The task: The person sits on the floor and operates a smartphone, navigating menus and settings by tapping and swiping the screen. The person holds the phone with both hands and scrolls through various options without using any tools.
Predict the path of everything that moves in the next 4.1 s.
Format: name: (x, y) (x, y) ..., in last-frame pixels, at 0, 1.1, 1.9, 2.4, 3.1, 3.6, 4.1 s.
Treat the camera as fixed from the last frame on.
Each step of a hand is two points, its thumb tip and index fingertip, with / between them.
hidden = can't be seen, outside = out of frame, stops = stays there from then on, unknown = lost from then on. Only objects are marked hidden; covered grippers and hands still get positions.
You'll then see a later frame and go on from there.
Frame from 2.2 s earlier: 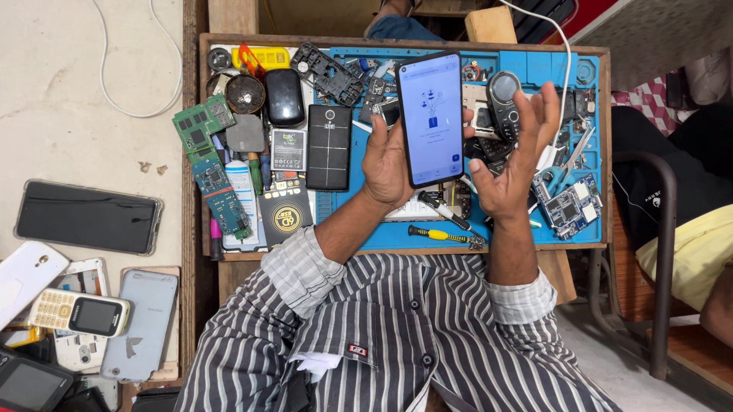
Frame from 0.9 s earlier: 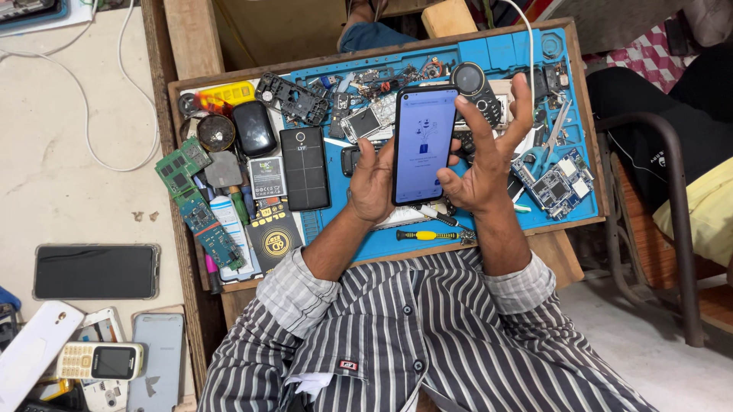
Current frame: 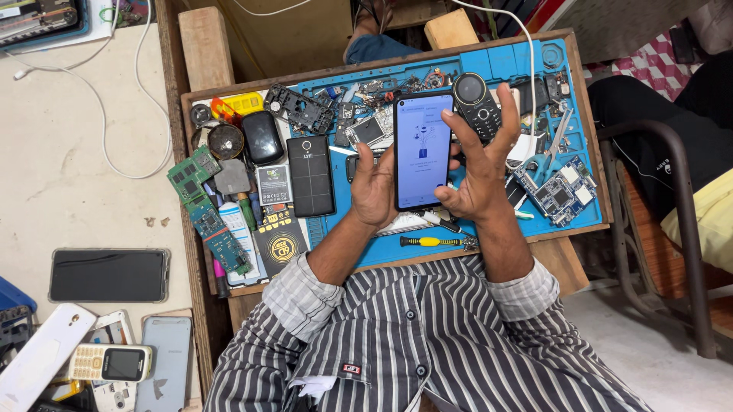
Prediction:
black smartphone with lit screen: (423, 151) (414, 149) (400, 143) (404, 144) stops
left hand: (354, 145)/(435, 126) (345, 143)/(428, 124) (331, 142)/(414, 118) (335, 142)/(416, 118) (340, 142)/(409, 125) stops
right hand: (436, 192)/(448, 113) (443, 181)/(462, 106) (450, 206)/(419, 169) (461, 182)/(459, 109) (445, 198)/(428, 133) (435, 205)/(418, 132) (415, 216)/(410, 141)

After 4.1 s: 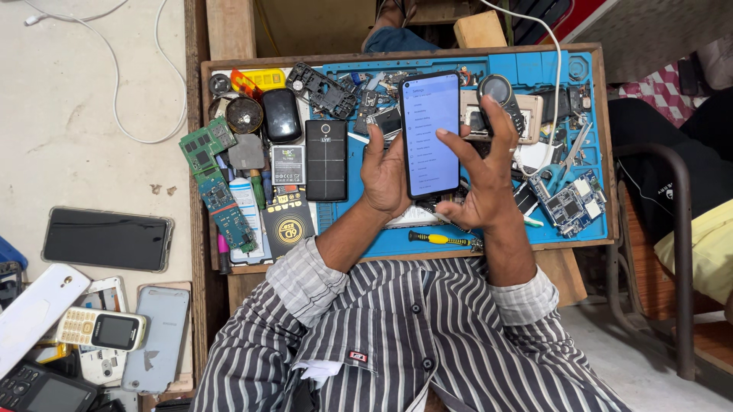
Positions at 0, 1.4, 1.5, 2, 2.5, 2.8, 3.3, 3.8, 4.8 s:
left hand: (366, 129)/(437, 118) (364, 125)/(448, 112) (364, 126)/(448, 112) (367, 129)/(450, 116) (366, 128)/(451, 117) (367, 126)/(452, 115) (374, 124)/(443, 115) stops
right hand: (438, 210)/(438, 134) (474, 191)/(476, 118) (470, 185)/(474, 116) (446, 169)/(462, 112) (433, 187)/(458, 112) (443, 179)/(470, 109) (447, 197)/(446, 125) (454, 204)/(439, 144) (448, 198)/(468, 140)

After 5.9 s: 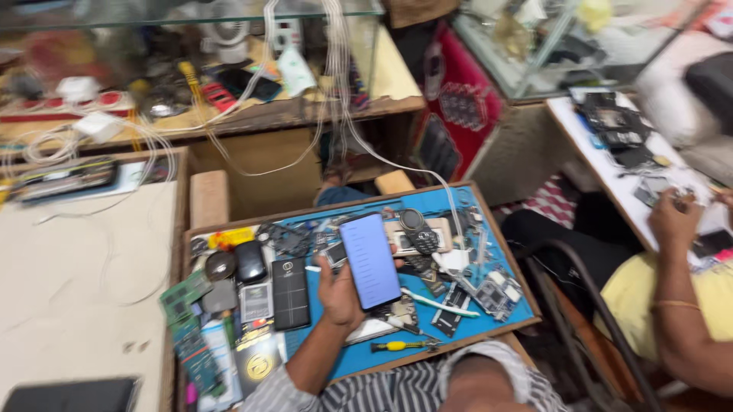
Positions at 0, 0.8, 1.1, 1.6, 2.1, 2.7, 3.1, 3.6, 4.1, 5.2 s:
black smartphone with lit screen: (370, 261) (375, 256) (379, 250) (372, 250) (371, 253) (369, 252) (369, 250) (370, 252) (373, 250) (380, 239)
left hand: (314, 255)/(379, 236) (320, 254)/(381, 233) (325, 247)/(385, 226) (320, 251)/(381, 229) (319, 248)/(381, 230) (321, 250)/(380, 234) (316, 248)/(377, 229) (321, 246)/(381, 232) (339, 240)/(385, 234) (335, 238)/(383, 231)
right hand: (662, 188)/(688, 179) (623, 221)/(636, 222) (518, 290)/(531, 280) (490, 379)/(510, 364) (405, 273)/(428, 276) (407, 242)/(400, 235) (401, 246)/(402, 251) (389, 259)/(387, 242) (392, 259)/(381, 244) (405, 253)/(387, 236)

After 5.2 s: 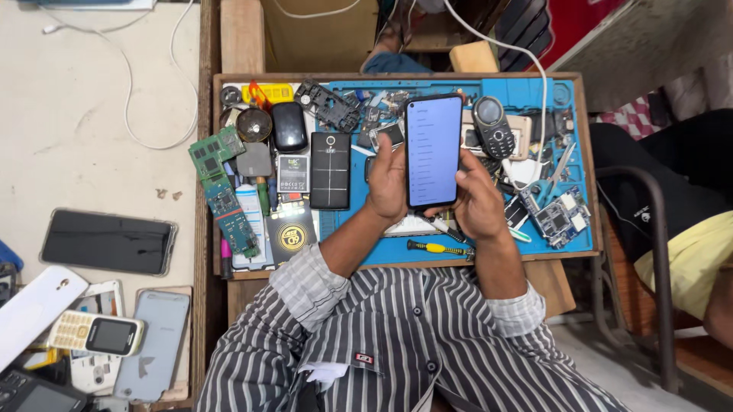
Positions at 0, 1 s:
right hand: (460, 174)/(441, 149) (446, 195)/(442, 151)

